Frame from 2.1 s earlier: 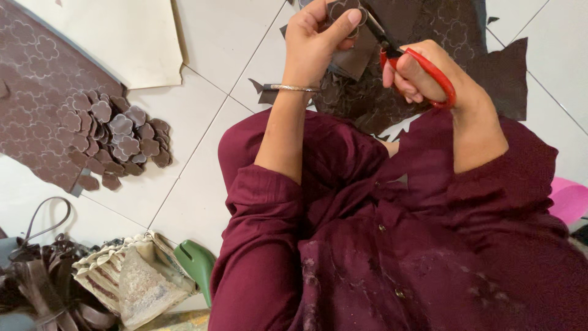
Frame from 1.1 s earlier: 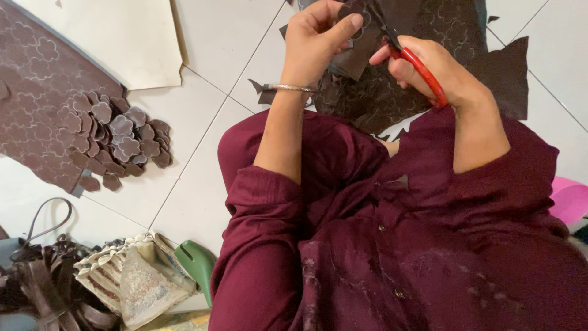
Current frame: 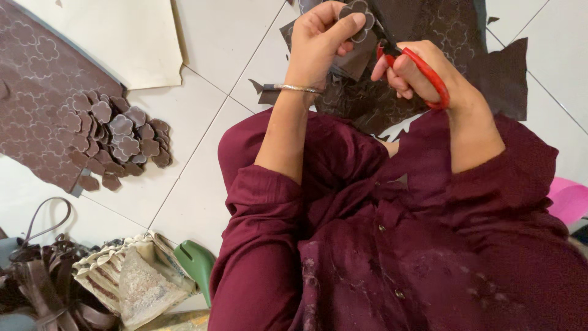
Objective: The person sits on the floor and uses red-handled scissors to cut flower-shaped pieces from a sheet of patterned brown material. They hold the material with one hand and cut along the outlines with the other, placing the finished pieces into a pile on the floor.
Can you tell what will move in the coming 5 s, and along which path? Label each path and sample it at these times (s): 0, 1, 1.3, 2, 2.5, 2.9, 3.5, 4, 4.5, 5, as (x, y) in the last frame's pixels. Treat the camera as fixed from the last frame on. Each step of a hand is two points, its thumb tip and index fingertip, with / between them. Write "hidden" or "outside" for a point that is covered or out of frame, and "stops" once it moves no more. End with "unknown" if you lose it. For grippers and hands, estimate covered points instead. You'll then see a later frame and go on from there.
red-handled scissors: (387, 45) (390, 50) (389, 49) (389, 50) (391, 49) (393, 53) (414, 32) (407, 26) (553, 41) (493, 121)
brown flower-shaped piece: (356, 20) (359, 25) (359, 28) (359, 27) (355, 25) (354, 28) (236, 20) (139, 106) hidden hidden
brown flower-shaped piece: hidden hidden hidden hidden hidden hidden (339, 41) (339, 41) (317, 34) (294, 26)
left hand: (359, 16)/(352, 27) (361, 25)/(353, 31) (363, 27)/(356, 33) (362, 25)/(358, 27) (360, 25)/(356, 27) (359, 28)/(355, 31) (235, 14)/(236, 11) (137, 109)/(108, 100) (339, 12)/outside (291, 28)/(287, 18)
right hand: (394, 54)/(381, 78) (413, 67)/(393, 86) (414, 70)/(382, 84) (409, 72)/(377, 79) (406, 72)/(385, 78) (410, 73)/(395, 87) (401, 38)/(399, 55) (385, 39)/(415, 49) (509, 61)/(530, 50) (479, 123)/(472, 124)

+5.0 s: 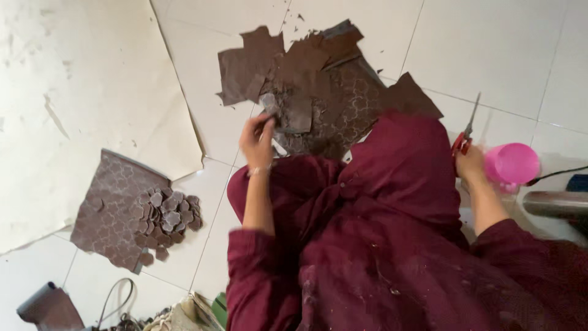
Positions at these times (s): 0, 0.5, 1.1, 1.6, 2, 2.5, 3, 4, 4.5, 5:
red-handled scissors: (465, 137) (432, 132) (419, 134) (423, 134) (444, 113) (399, 158) (390, 179) (393, 183) (362, 131) (357, 121)
brown flower-shaped piece: (267, 119) (222, 202) (162, 310) (221, 248) (259, 209) (347, 144) (358, 168) (359, 173) (331, 116) (329, 105)
left hand: (270, 123)/(266, 118) outside (136, 312)/(145, 304) (231, 185)/(229, 190) (253, 200)/(250, 202) (347, 148)/(335, 142) (368, 168)/(357, 155) (370, 173)/(363, 166) (337, 115)/(333, 112) (335, 102)/(332, 102)
right hand: (454, 142)/(451, 145) (418, 135)/(431, 129) (421, 133)/(439, 124) (414, 138)/(426, 133) (434, 121)/(432, 125) (405, 174)/(386, 170) (404, 211)/(368, 186) (423, 215)/(375, 193) (383, 147)/(361, 151) (380, 136)/(349, 142)

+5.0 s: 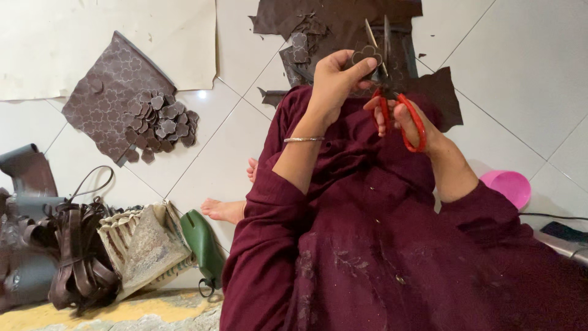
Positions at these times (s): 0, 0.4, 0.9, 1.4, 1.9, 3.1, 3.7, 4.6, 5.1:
red-handled scissors: (387, 88) (389, 93) (392, 100) (396, 104) (395, 105) (403, 120) (401, 118) (397, 124) (396, 119)
brown flower-shaped piece: (367, 61) (366, 66) (365, 69) (367, 72) (369, 73) (376, 84) stops
left hand: (372, 62)/(369, 63) (372, 65)/(368, 67) (370, 70)/(368, 69) (373, 73)/(370, 75) (375, 72)/(371, 72) (383, 85)/(376, 78) (383, 86)/(376, 81) (376, 87)/(362, 78) (379, 86)/(367, 78)
right hand: (404, 108)/(369, 108) (413, 109)/(383, 121) (412, 117)/(380, 123) (407, 120)/(391, 130) (405, 120)/(387, 130) (420, 147)/(391, 142) (422, 145)/(391, 143) (399, 162)/(379, 131) (403, 151)/(384, 138)

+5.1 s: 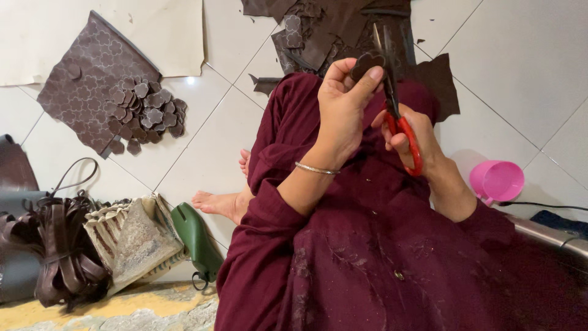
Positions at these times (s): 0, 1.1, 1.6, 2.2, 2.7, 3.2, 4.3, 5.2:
red-handled scissors: (391, 106) (399, 105) (393, 109) (395, 111) (401, 113) (390, 120) (392, 124) (438, 86)
brown flower-shaped piece: (368, 69) (364, 66) (369, 74) (372, 79) (369, 75) (366, 80) (371, 90) (389, 95)
left hand: (374, 71)/(361, 63) (369, 69)/(360, 57) (370, 74)/(358, 65) (374, 78)/(363, 69) (369, 77)/(360, 65) (370, 82)/(353, 68) (377, 91)/(360, 85) (386, 96)/(378, 87)
right hand: (399, 140)/(379, 126) (411, 132)/(391, 131) (399, 146)/(376, 122) (410, 147)/(383, 133) (414, 144)/(391, 140) (396, 159)/(369, 125) (405, 163)/(375, 141) (402, 111)/(405, 105)

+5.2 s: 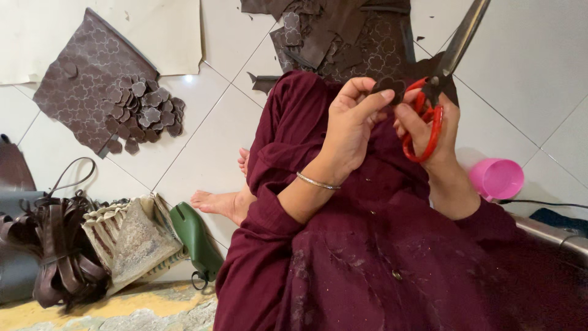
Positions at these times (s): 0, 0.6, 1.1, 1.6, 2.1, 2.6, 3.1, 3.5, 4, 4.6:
red-handled scissors: (437, 81) (441, 79) (447, 77) (400, 112) (393, 117) (394, 115) (394, 114) (400, 105) (395, 110) (399, 104)
brown flower-shaped piece: (388, 91) (395, 87) (394, 101) (373, 89) (370, 87) (370, 85) (371, 84) (363, 76) (366, 77) (366, 80)
left hand: (384, 92)/(376, 82) (358, 80)/(384, 80) (389, 111)/(392, 90) (376, 95)/(364, 82) (375, 93)/(361, 80) (376, 90)/(361, 79) (377, 90)/(362, 79) (365, 83)/(365, 73) (364, 88)/(367, 74) (362, 93)/(359, 70)
right hand: (401, 106)/(404, 101) (411, 99)/(409, 100) (418, 93)/(414, 99) (403, 150)/(381, 114) (402, 158)/(372, 126) (410, 151)/(380, 137) (409, 148)/(383, 140) (408, 139)/(378, 121) (399, 139)/(382, 130) (408, 137)/(382, 124)

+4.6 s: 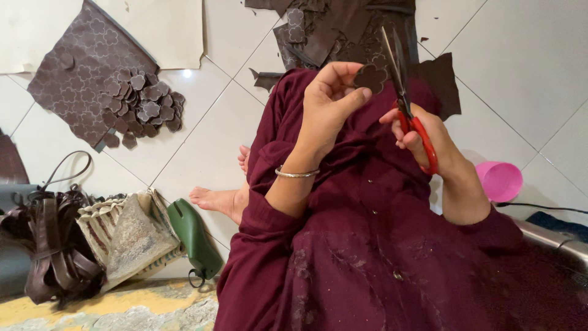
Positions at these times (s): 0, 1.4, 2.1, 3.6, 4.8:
red-handled scissors: (403, 104) (402, 126) (402, 127) (412, 127) (381, 96)
brown flower-shaped piece: (370, 79) (374, 100) (372, 96) hidden hidden
brown strip with two flower outlines: (296, 25) (296, 25) (296, 25) hidden (375, 52)
left hand: (367, 91)/(364, 68) (378, 109)/(358, 63) (377, 104)/(357, 58) (301, 28)/(303, 11) (368, 63)/(362, 44)
right hand: (412, 138)/(385, 124) (429, 163)/(386, 146) (423, 155)/(389, 153) (420, 132)/(401, 150) (379, 111)/(369, 109)

